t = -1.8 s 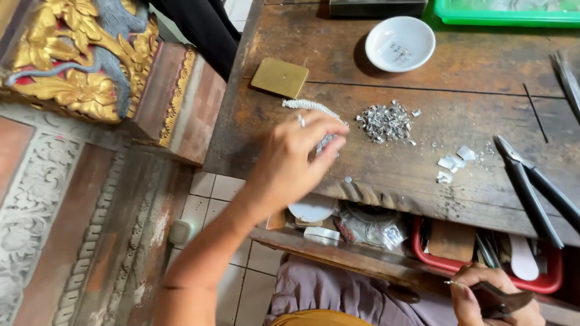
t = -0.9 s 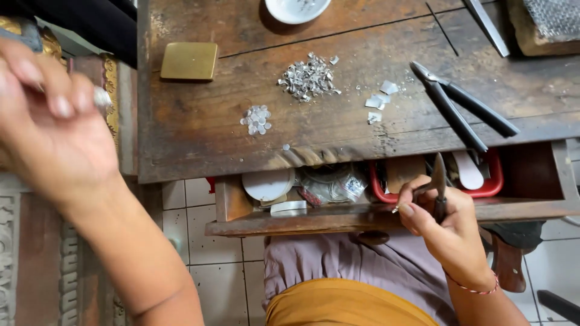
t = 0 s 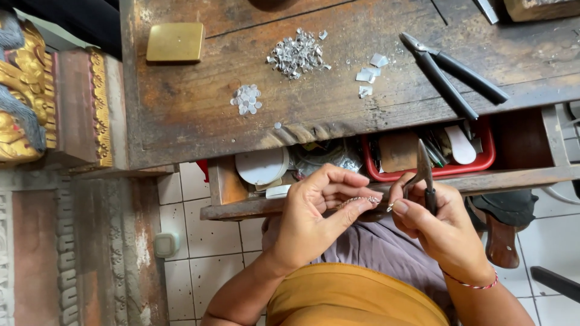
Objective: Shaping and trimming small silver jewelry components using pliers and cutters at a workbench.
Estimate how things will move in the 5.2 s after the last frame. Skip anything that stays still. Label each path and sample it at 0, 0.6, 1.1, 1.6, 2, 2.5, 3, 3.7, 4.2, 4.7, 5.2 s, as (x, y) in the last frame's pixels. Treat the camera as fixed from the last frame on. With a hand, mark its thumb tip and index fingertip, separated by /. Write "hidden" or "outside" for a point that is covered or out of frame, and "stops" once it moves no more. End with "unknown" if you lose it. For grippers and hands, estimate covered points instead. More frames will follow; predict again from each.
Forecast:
woven silver chain: (362, 200) (361, 194) (383, 203) (387, 207) (396, 204) (364, 196) (352, 180) (362, 187) (360, 182) (358, 186) (362, 186)
dark pointed pliers: (426, 178) (418, 182) (412, 181) (439, 172) (451, 174) (436, 207) (417, 206) (410, 207) (399, 198) (436, 187) (433, 181)
small silver clasp: (390, 207) (383, 211) (380, 207) (399, 205) (406, 204) hidden hidden hidden hidden (392, 184) (391, 189)
left hand: (370, 204)/(364, 186) (363, 199)/(357, 188) (380, 209)/(389, 193) (388, 195)/(394, 175) (400, 216)/(398, 212) (391, 196)/(389, 198) (378, 177)/(373, 185) (389, 183)/(382, 192) (385, 174)/(381, 179) (389, 175)/(390, 181) (391, 179)/(390, 186)
right hand: (396, 201)/(415, 220) (388, 202)/(391, 214) (382, 204)/(387, 212) (403, 196)/(415, 210) (409, 200)/(443, 217) (419, 191)/(419, 196) (407, 197)/(409, 194) (401, 194)/(403, 189) (394, 192)/(395, 184) (388, 188)/(399, 187) (390, 193)/(396, 181)

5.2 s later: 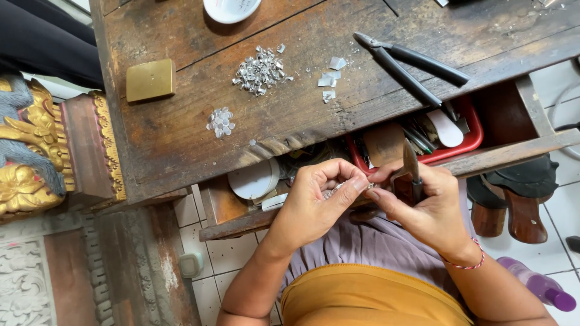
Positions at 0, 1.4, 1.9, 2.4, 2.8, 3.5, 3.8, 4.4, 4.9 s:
woven silver chain: (333, 190) (338, 195) (339, 195) (341, 198) (344, 199) (357, 200) (349, 190) (364, 196) (351, 187)
dark pointed pliers: (411, 172) (401, 204) (409, 179) (409, 194) (402, 205) (414, 181) (416, 170) (424, 170) (417, 174)
small silver clasp: (370, 187) (372, 202) (369, 186) (366, 190) (372, 194) (377, 188) (376, 184) (382, 181) (369, 159)
left hand: (365, 178)/(367, 184) (368, 198)/(368, 202) (362, 191)/(362, 185) (361, 193)/(360, 194) (366, 195)/(362, 205) (368, 187)/(365, 196) (367, 189)/(363, 192) (377, 181)/(379, 188) (362, 163)/(365, 165)
right hand: (371, 190)/(375, 177) (384, 204)/(383, 195) (381, 184)/(380, 184) (384, 190)/(381, 190) (390, 195)/(383, 192) (385, 187)/(386, 191) (381, 187)/(384, 184) (387, 180)/(387, 180) (409, 167)/(400, 156)

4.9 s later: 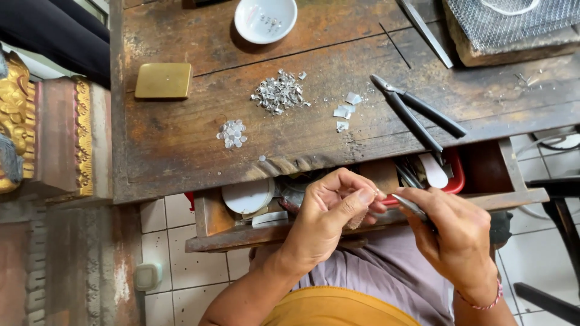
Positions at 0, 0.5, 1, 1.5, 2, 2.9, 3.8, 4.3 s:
woven silver chain: (358, 216) (361, 218) (351, 214) (347, 212) (350, 208) (366, 232) (367, 234) (378, 236)
dark pointed pliers: (415, 210) (397, 210) (404, 221) (404, 222) (397, 216) (415, 227) (410, 230) (413, 240)
small silver clasp: (378, 191) (376, 195) (384, 201) (384, 201) (376, 196) (390, 209) (392, 211) (395, 227)
left hand: (371, 193)/(373, 196) (368, 196)/(369, 201) (377, 212)/(380, 199) (378, 209)/(378, 200) (370, 201)/(378, 194) (380, 211)/(387, 213) (384, 212)/(388, 219) (389, 227)/(385, 234)
right hand: (407, 203)/(402, 192) (414, 205)/(391, 187) (392, 221)/(388, 206) (389, 221)/(387, 206) (393, 220)/(388, 200) (399, 234)/(393, 223) (400, 232)/(391, 224) (396, 249)/(391, 254)

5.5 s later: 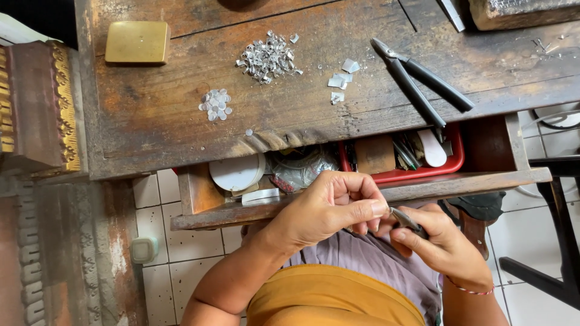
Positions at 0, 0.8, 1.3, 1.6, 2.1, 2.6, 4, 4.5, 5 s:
woven silver chain: (373, 217) (373, 207) (377, 203) (378, 201) (365, 209) (363, 209) (369, 208) (370, 208) (363, 200)
small silver clasp: (390, 208) (394, 205) (394, 201) (395, 200) (397, 207) (394, 205) (399, 208) (400, 206) (396, 192)
left hand: (385, 209)/(379, 215) (392, 215)/(402, 197) (392, 213)/(399, 195) (393, 210)/(399, 194) (395, 216)/(400, 198) (390, 213)/(396, 197) (395, 216)/(403, 200) (401, 215)/(404, 200) (394, 201)/(400, 184)
right hand: (391, 233)/(372, 224) (396, 226)/(393, 233) (397, 217)/(390, 213) (401, 215)/(393, 209) (393, 221)/(395, 230) (390, 218)/(386, 212) (392, 223)/(388, 226) (398, 218)/(392, 220) (407, 212)/(397, 198)

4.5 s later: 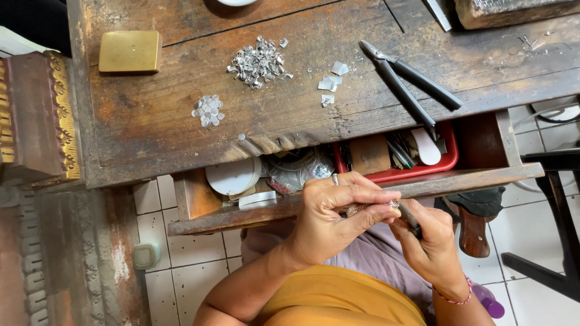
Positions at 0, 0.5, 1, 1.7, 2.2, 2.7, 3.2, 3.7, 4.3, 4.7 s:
woven silver chain: (362, 207) (356, 200) (347, 202) (339, 204) (342, 203) (343, 206) (353, 211) (354, 207) (353, 196) (354, 193)
dark pointed pliers: (410, 220) (407, 211) (402, 201) (399, 204) (398, 207) (401, 211) (406, 221) (403, 217) (399, 200) (398, 198)
small silver clasp: (394, 205) (389, 191) (380, 182) (380, 186) (380, 191) (380, 195) (388, 205) (386, 201) (377, 186) (377, 186)
left hand: (394, 214)/(396, 199) (387, 200)/(392, 183) (375, 188)/(382, 170) (373, 197)/(377, 183) (375, 204)/(378, 189) (375, 208)/(376, 192) (386, 219)/(386, 200) (386, 213)/(387, 195) (378, 195)/(372, 172) (379, 194)/(362, 173)
right hand: (394, 217)/(388, 219) (402, 210)/(392, 196) (408, 204)/(394, 182) (394, 198)/(389, 187) (396, 202)/(387, 190) (390, 208)/(384, 198) (396, 217)/(386, 207) (396, 211)/(386, 198) (413, 207)/(393, 181) (398, 206)/(392, 187)

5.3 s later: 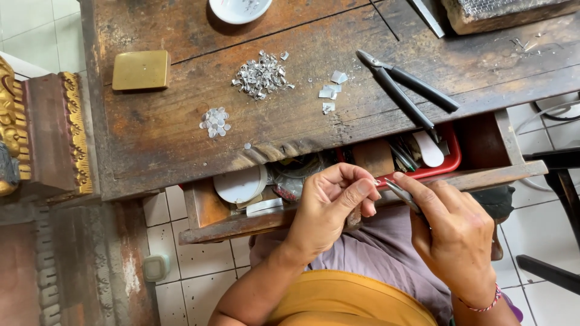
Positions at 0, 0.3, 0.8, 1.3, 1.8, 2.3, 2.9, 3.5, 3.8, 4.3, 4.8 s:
woven silver chain: (355, 213) (360, 217) (353, 193) (357, 191) (356, 205) (360, 207) (361, 190) (357, 191) (349, 227) (362, 223) (375, 204)
dark pointed pliers: (404, 197) (402, 197) (401, 196) (401, 193) (397, 188) (397, 190) (411, 194) (407, 195) (410, 194) (436, 203) (441, 187)
small silver clasp: (377, 182) (382, 183) (384, 185) (382, 180) (376, 170) (376, 173) (392, 174) (388, 177) (382, 181) (394, 196) (395, 197)
left hand: (370, 183)/(371, 186) (378, 187)/(378, 189) (379, 188)/(381, 188) (379, 188)/(381, 184) (364, 173)/(374, 172) (369, 177)/(377, 173) (392, 191)/(386, 180) (384, 185)/(384, 184) (374, 185)/(374, 192) (383, 198)/(385, 203) (378, 202)/(385, 201)
right hand: (423, 198)/(399, 175) (416, 199)/(399, 180) (414, 196)/(398, 180) (412, 193)/(395, 177) (421, 196)/(396, 167) (414, 192)/(393, 170) (416, 193)/(402, 176) (420, 195)/(399, 178) (413, 197)/(399, 178) (407, 195)/(403, 198) (407, 194)/(403, 196)

